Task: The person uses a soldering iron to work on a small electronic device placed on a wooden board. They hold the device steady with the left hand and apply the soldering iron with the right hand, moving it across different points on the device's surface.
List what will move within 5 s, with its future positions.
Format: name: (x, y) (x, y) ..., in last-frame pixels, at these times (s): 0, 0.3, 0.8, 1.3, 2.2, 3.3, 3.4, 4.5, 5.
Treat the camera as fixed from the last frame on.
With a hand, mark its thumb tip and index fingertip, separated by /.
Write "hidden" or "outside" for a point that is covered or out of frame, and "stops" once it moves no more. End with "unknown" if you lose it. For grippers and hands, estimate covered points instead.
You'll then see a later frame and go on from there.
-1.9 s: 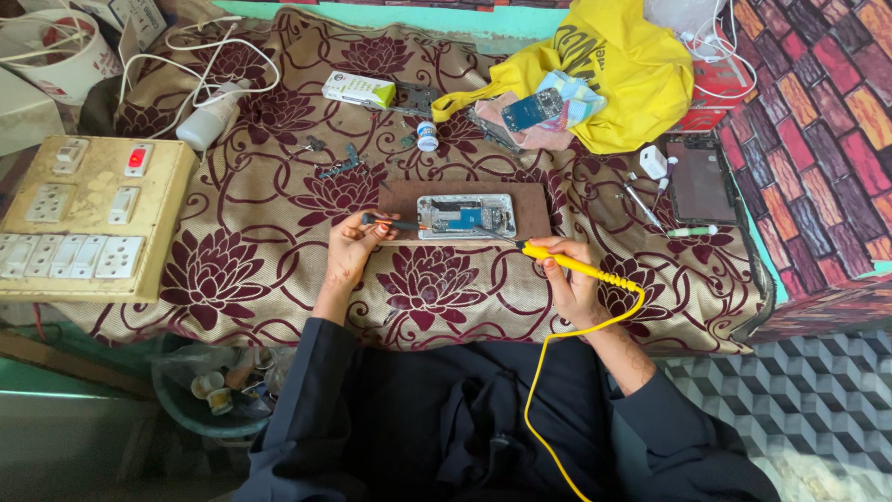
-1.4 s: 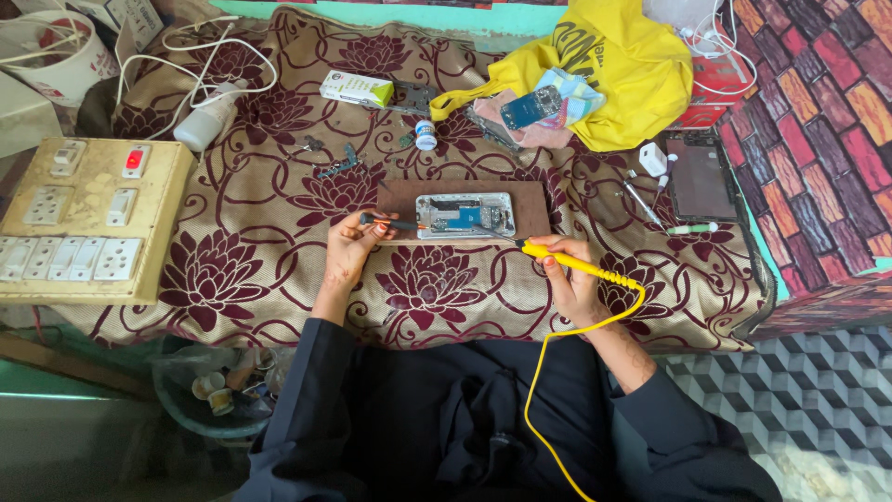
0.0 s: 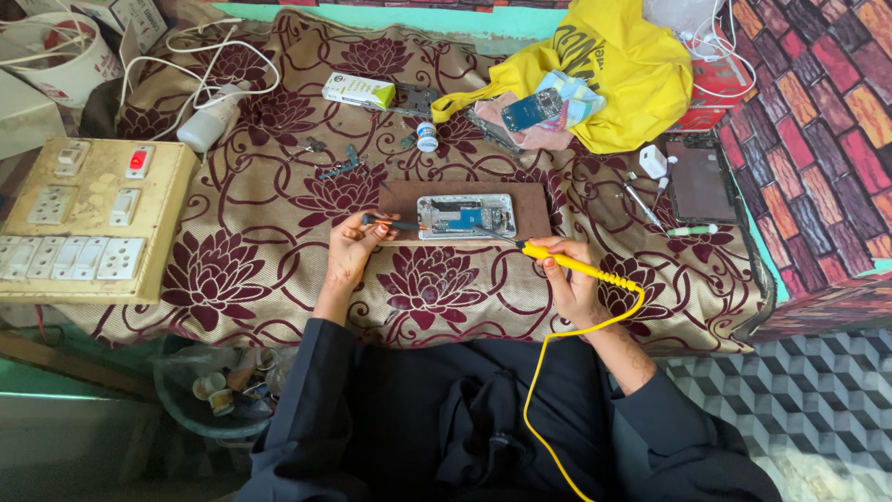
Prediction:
yellow soldering iron: (560, 259) (561, 261) (562, 257) (577, 247) (574, 248) (580, 244) (583, 242) (562, 266) (565, 264)
right hand: (547, 258)/(553, 250) (546, 259)/(553, 250) (548, 254)/(554, 246) (571, 245)/(572, 237) (565, 245)/(569, 240) (576, 241)/(577, 234) (579, 239)/(578, 232) (548, 266)/(553, 255) (553, 264)/(559, 254)

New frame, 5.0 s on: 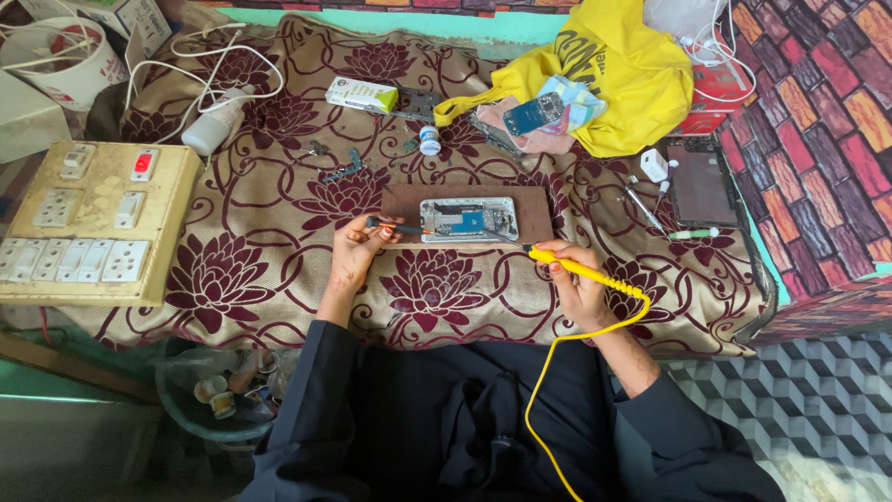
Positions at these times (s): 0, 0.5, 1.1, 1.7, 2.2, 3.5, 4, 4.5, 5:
yellow soldering iron: (566, 264) (571, 260) (572, 257) (585, 243) stops
right hand: (554, 263)/(560, 254) (559, 259)/(564, 250) (562, 256)/(566, 248) (581, 239)/(579, 234) stops

